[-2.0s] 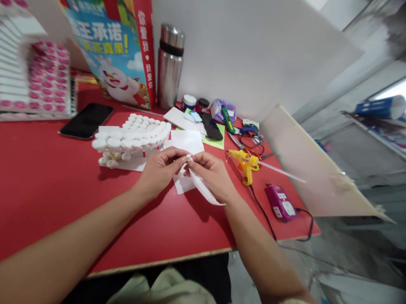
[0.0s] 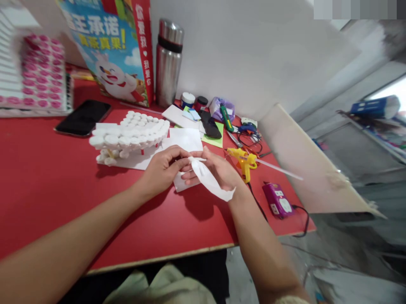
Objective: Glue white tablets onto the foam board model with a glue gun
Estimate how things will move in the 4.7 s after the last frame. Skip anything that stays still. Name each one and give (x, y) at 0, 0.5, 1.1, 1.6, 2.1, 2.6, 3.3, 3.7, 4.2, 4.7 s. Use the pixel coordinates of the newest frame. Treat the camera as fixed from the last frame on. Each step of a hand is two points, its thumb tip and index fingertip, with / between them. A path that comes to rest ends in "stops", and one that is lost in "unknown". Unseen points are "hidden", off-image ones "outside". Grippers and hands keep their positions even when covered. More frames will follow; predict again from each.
white tissue paper strip: (204, 177) (196, 166) (195, 162) (195, 162) (194, 162) (204, 177) (197, 168) (195, 161) (197, 163) (199, 164)
right hand: (202, 146)/(191, 157) (189, 158)/(191, 165) (193, 156)/(191, 168) (192, 158)/(191, 169) (190, 158)/(193, 170) (197, 153)/(187, 156) (190, 156)/(193, 160) (191, 159)/(190, 163) (193, 159)/(193, 163) (192, 161)/(192, 166)

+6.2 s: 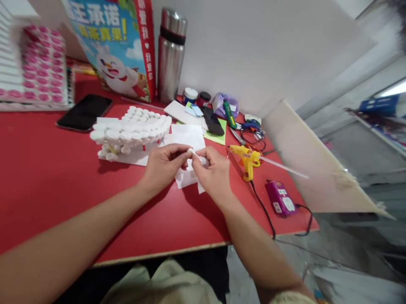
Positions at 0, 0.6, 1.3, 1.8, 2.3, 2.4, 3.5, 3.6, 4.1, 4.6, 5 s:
white tissue paper strip: (198, 159) (200, 158) (202, 167) (199, 157) (200, 169) (200, 170) (188, 152) (189, 152) (189, 154) (190, 155) (195, 153)
left hand: (194, 153)/(193, 152) (194, 155)/(195, 152) (194, 155)/(195, 153) (193, 153)/(191, 150) (189, 151)/(189, 148) (190, 152)/(189, 149) (191, 151)/(186, 148) (190, 151)/(184, 148) (188, 154)/(189, 153) (193, 156)/(191, 154) (192, 151)/(191, 150)
right hand: (194, 156)/(194, 160) (195, 156)/(195, 161) (197, 153)/(196, 155) (193, 155)/(197, 160) (204, 140)/(189, 151) (197, 146)/(186, 149) (190, 154)/(191, 159) (190, 154)/(191, 159) (188, 153)/(192, 158) (189, 155)/(193, 158) (185, 156)/(192, 156)

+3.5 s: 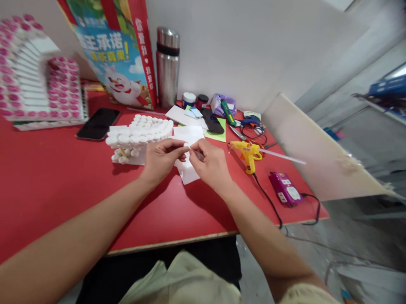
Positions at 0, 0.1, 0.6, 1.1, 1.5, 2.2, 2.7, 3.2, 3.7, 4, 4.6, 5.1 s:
white tissue paper strip: (190, 149) (190, 149) (190, 152) (192, 152) (196, 150) (193, 149) (194, 147) (192, 147) (194, 149) (193, 149) (202, 155) (201, 155)
left hand: (192, 148)/(187, 146) (191, 148)/(186, 146) (189, 151)/(190, 150) (194, 152)/(193, 152) (193, 148)/(192, 147) (193, 148)/(191, 146) (190, 145)/(191, 144) (190, 147)/(194, 147) (195, 151)/(194, 148) (195, 151)/(195, 149) (191, 147)/(193, 146) (192, 147)/(193, 146)
right hand: (191, 151)/(193, 155) (191, 151)/(193, 155) (190, 151)/(193, 155) (190, 152)/(195, 155) (186, 152)/(193, 153) (191, 148)/(194, 154) (191, 147)/(192, 153) (190, 147)/(189, 155) (192, 149)/(195, 158) (192, 149)/(195, 157) (204, 133)/(190, 148) (195, 147)/(192, 150)

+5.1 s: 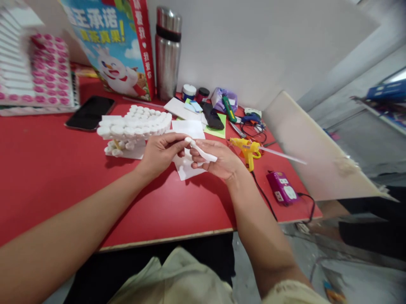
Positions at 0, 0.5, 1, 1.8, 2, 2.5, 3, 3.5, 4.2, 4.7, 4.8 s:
white tissue paper strip: (200, 150) (195, 142) (196, 144) (193, 147) (198, 150) (199, 148) (193, 142) (194, 145) (200, 154) (199, 150) (197, 148)
left hand: (191, 142)/(192, 141) (192, 141)/(193, 140) (191, 144)/(194, 143) (192, 146)/(195, 147) (189, 142)/(193, 141) (191, 143)/(194, 140) (190, 142)/(192, 140) (194, 144)/(189, 141) (204, 160)/(200, 153) (198, 152)/(199, 149) (197, 150)/(198, 148)
right hand: (194, 142)/(190, 145) (193, 143)/(195, 147) (196, 144)/(195, 150) (192, 147)/(193, 153) (200, 132)/(191, 145) (199, 133)/(192, 145) (193, 144)/(191, 142) (192, 145)/(191, 150) (198, 155)/(201, 161) (196, 150)/(199, 155) (194, 149)/(199, 155)

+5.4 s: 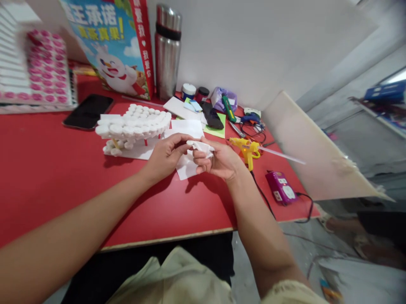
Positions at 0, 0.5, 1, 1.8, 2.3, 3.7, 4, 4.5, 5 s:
white tissue paper strip: (199, 147) (194, 144) (194, 146) (193, 148) (193, 147) (191, 142) (192, 143) (192, 146) (188, 142)
right hand: (199, 135)/(192, 146) (194, 144)/(194, 145) (193, 146)/(193, 151) (192, 149)/(191, 151) (194, 148)/(194, 152) (192, 145)/(192, 144) (193, 143)/(197, 150) (195, 148)/(195, 153) (193, 140)/(192, 145)

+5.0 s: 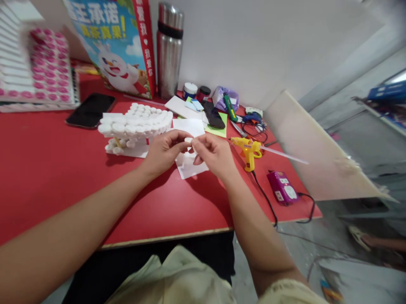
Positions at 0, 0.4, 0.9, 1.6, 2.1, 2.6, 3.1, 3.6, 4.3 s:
left hand: (192, 143)/(193, 141) (193, 143)/(198, 141) (193, 143)/(193, 139) (194, 146)/(192, 140) (192, 146)/(196, 142) (193, 147)/(194, 143) (193, 146)/(192, 140) (196, 145)/(190, 142) (199, 154)/(186, 146)
right hand: (194, 138)/(193, 144) (197, 135)/(192, 142) (195, 142)/(194, 147) (192, 145)/(191, 147) (196, 141)/(194, 146) (193, 143)/(191, 142) (194, 143)/(194, 144) (195, 144)/(195, 148) (192, 148)/(191, 151)

